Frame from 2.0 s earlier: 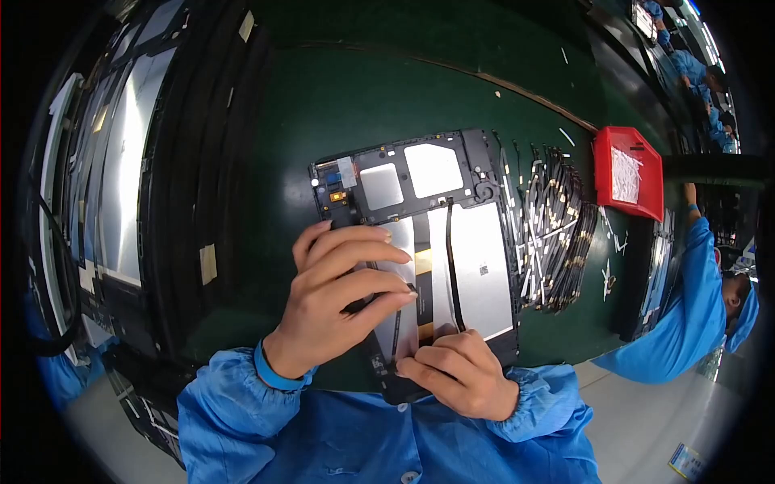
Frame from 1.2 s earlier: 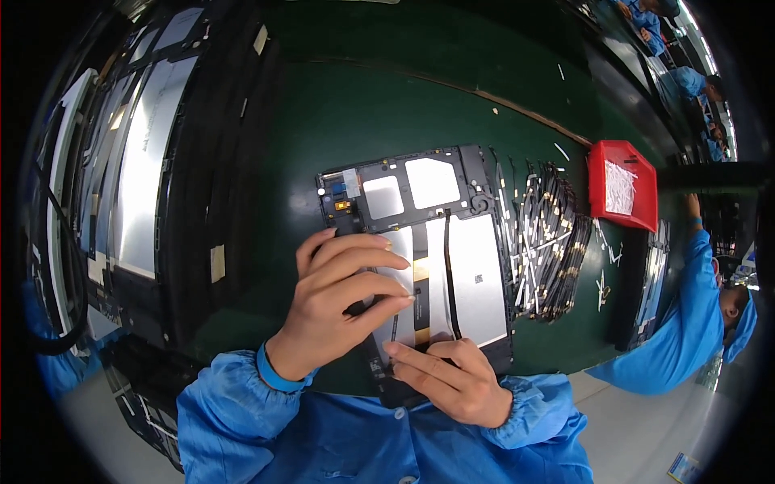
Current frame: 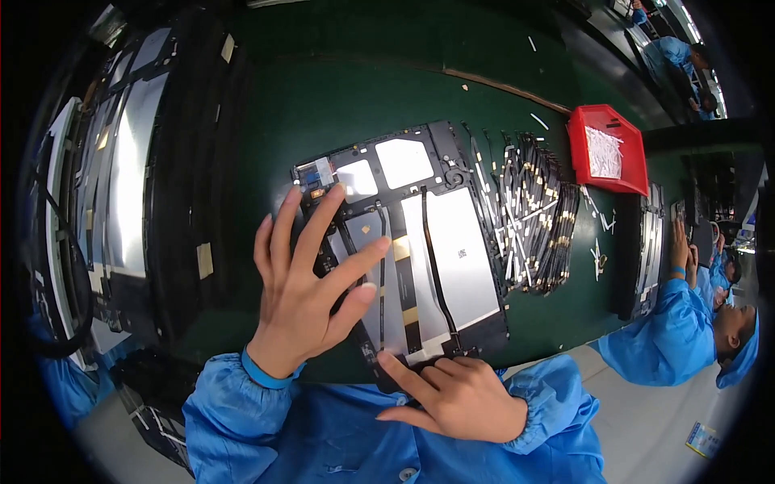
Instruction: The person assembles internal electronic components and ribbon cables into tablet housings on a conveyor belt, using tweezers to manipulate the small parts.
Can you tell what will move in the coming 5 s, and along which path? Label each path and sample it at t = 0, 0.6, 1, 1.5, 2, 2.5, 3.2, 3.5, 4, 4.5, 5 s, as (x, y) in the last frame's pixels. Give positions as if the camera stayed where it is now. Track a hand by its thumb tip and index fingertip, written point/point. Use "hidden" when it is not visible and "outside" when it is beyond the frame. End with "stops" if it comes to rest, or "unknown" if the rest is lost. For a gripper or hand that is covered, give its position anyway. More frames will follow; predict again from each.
black tablet housing with silver panel: (406, 248) (400, 252) (395, 249) (527, 11) outside stops
black tablet housing with silver panel: (647, 252) (647, 252) (647, 252) (647, 252) (647, 252) (647, 252) (628, 253) (631, 284) (443, 252) (377, 270) (405, 272)
thin black ribbon cable: (383, 281) (377, 265) (359, 267) outside outside hidden hidden hidden hidden hidden hidden
thin black ribbon cable: hidden hidden hidden hidden hidden hidden hidden hidden hidden (502, 253) (532, 306)
small black tweezers: hidden (488, 333) (514, 311) (624, 66) hidden hidden hidden hidden hidden (516, 280) (567, 331)
left hand: (373, 286)/(373, 250) (375, 300)/(329, 229) (340, 326)/(278, 266) (403, 130)/(365, 82) (435, 140)/(414, 89) (454, 168)/(454, 131) (635, 261)/(607, 243) (630, 311)/(611, 269) (334, 391)/(331, 352) (298, 351)/(306, 322) (344, 398)/(293, 331)
right hand: (386, 419)/(389, 355) (447, 335)/(483, 283) (477, 308)/(496, 261) (602, 42)/(587, 29) outside/(554, 0) (701, 195)/(691, 175) (645, 282)/(632, 287) (631, 321)/(614, 324) (595, 328)/(605, 307) (518, 288)/(523, 274) (534, 318)/(536, 308)

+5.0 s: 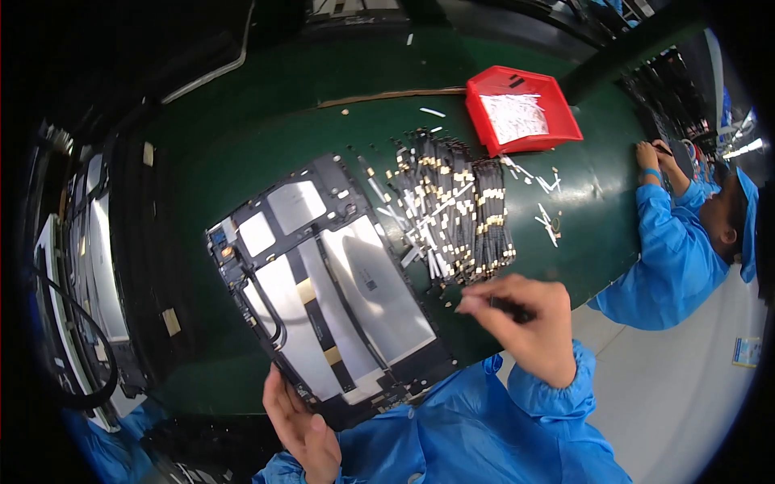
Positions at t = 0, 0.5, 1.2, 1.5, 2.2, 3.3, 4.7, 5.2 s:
black tablet housing with silver panel: (327, 294) (302, 301) (298, 301) (307, 296) (314, 294) (314, 291) (332, 290) (323, 290)
thin black ribbon cable: (466, 294) (407, 360) (377, 380) (379, 337) (345, 362) (308, 460) hidden (298, 336)
small black tweezers: (515, 310) (395, 382) (364, 399) (350, 391) (348, 397) hidden (577, 126) hidden
left hand: (309, 417)/(262, 367) (325, 456)/(310, 396) (283, 438)/(324, 404) (312, 406)/(309, 393) (298, 390)/(290, 384) (319, 399)/(306, 388) (320, 400)/(295, 386) (310, 365)/(301, 352)
right hand: (471, 305)/(473, 295) (362, 381)/(358, 372) (348, 403)/(342, 388) (347, 397)/(342, 379) (346, 404)/(340, 386) (321, 421)/(304, 406) (550, 108)/(554, 97) (357, 403)/(340, 385)

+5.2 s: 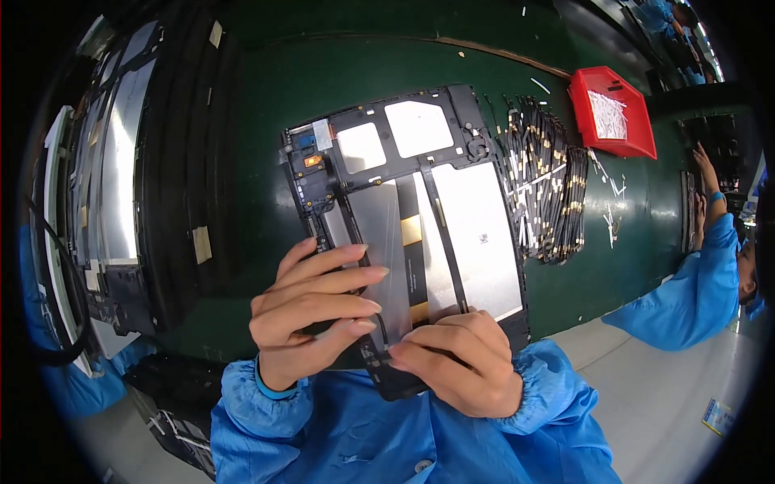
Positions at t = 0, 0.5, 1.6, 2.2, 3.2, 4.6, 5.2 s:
black tablet housing with silver panel: (409, 236) (408, 235) (406, 228) (407, 223) (416, 238) outside outside
thin black ribbon cable: (367, 284) (381, 321) (392, 264) (387, 272) (386, 252) outside hidden
left hand: (377, 321)/(371, 305) (376, 316)/(375, 306) (397, 279)/(387, 231) (365, 344)/(389, 230) (382, 320)/(316, 249) (358, 324)/(348, 294) (357, 317)/(346, 307)
right hand: (416, 371)/(406, 349) (416, 373)/(400, 349) (413, 369)/(394, 352) (392, 389)/(400, 331) (493, 291)/(514, 243) outside (593, 2)/(601, 9)

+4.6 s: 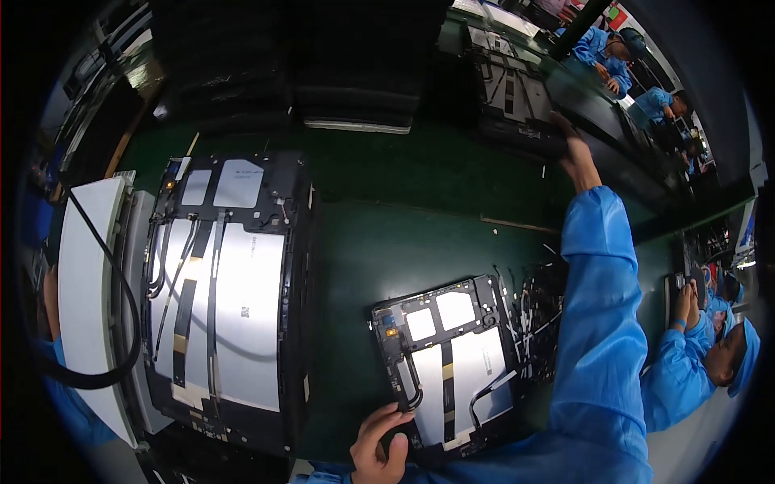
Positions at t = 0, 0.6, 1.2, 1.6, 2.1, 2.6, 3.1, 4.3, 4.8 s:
thin black ribbon cable: hidden hidden hidden (525, 346) (544, 385) (483, 468) (440, 456) (466, 386) (439, 386)
small black tweezers: hidden hidden (548, 368) (540, 394) (527, 430) (510, 469) (473, 475) (445, 439) (441, 441)
left hand: (405, 433)/(399, 413) (398, 426)/(392, 420) (404, 429)/(409, 420) (431, 442)/(438, 436) (466, 460)/(470, 450) (489, 480)/(494, 469) (440, 471)/(440, 455) (410, 443)/(404, 432) (401, 441)/(398, 429)
right hand: (556, 114)/(548, 111) (603, 170)/(608, 169) (536, 365)/(543, 364) (532, 355)/(540, 353) (546, 399)/(539, 403) outside/(479, 483) outside/(443, 477) (435, 440)/(441, 430) (431, 443)/(437, 434)

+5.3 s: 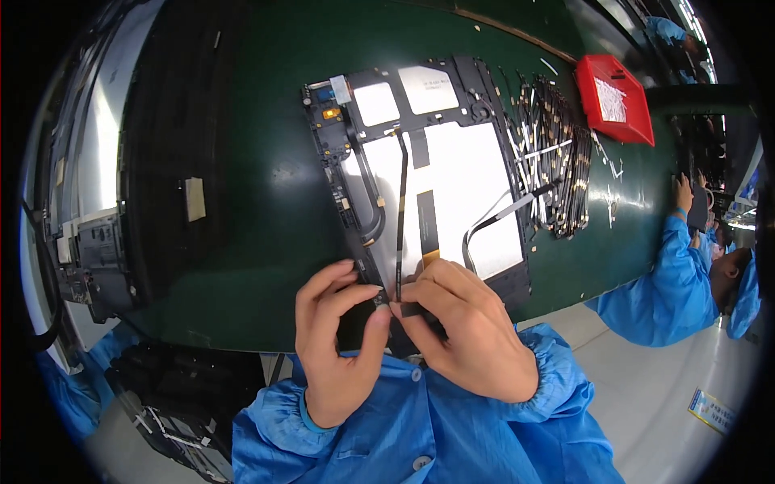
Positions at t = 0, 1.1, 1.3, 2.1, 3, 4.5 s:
thin black ribbon cable: (401, 215) (383, 334) (370, 335) (319, 336) (393, 292) (380, 233)
small black tweezers: (418, 312) (451, 366) (454, 349) (650, 138) hidden hidden
left hand: (379, 311)/(370, 291) (379, 349)/(377, 333) (384, 346)/(391, 334) (373, 289)/(365, 284) (391, 275)/(382, 259) (397, 239)/(380, 197)
right hand: (409, 319)/(409, 298) (404, 355)/(397, 339) (414, 345)/(400, 319) (634, 116)/(641, 104) (428, 328)/(414, 304) (416, 325)/(409, 309)

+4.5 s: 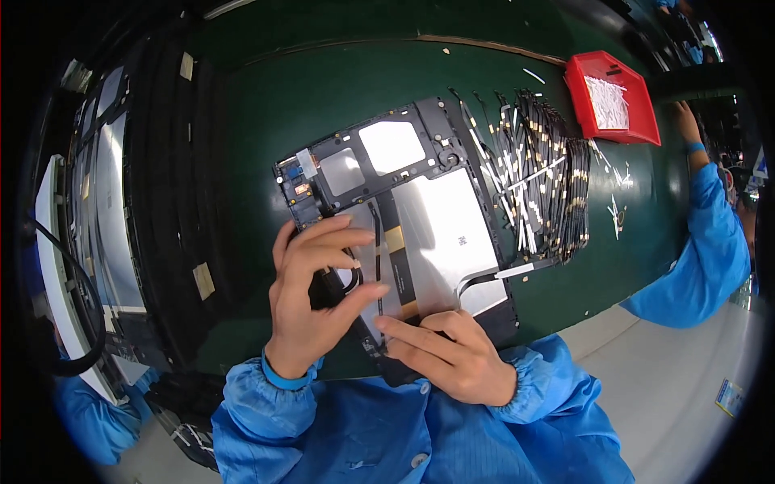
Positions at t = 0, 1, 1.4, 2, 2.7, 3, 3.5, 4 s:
black tablet housing with silver panel: (397, 240) (399, 245) (402, 247) outside outside stops
thin black ribbon cable: (378, 272) (377, 271) (373, 268) hidden outside outside hidden hidden
small black tweezers: hidden hidden (519, 307) hidden hidden outside (641, 293) (642, 281)
left hand: (382, 288)/(361, 255) (364, 290)/(343, 230) (366, 344)/(294, 288) (442, 93)/(371, 36) (487, 122)/(431, 64) (478, 128)/(445, 70) (502, 167)/(505, 127) (498, 185)/(503, 154)
right hand: (409, 358)/(401, 345) (415, 389)/(434, 333) (488, 302)/(508, 269) (669, 71)/(639, 47) outside outside (653, 282)/(637, 270) (650, 266)/(634, 262)

